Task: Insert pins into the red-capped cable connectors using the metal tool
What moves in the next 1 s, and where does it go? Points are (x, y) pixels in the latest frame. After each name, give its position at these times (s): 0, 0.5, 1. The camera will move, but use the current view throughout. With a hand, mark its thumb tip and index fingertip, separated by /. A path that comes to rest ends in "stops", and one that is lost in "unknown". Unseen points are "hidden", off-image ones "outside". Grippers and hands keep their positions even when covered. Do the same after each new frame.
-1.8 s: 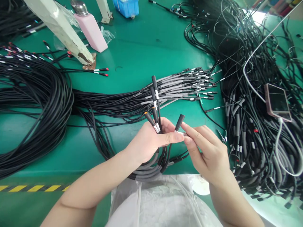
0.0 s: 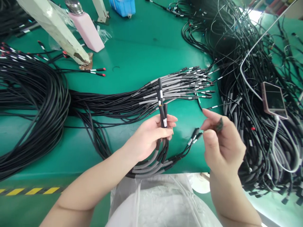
left hand: (178, 129)/(178, 121) (175, 120)/(176, 120) (175, 123)/(175, 121)
right hand: (201, 129)/(200, 114) (170, 133)/(170, 139) (168, 142)/(170, 149)

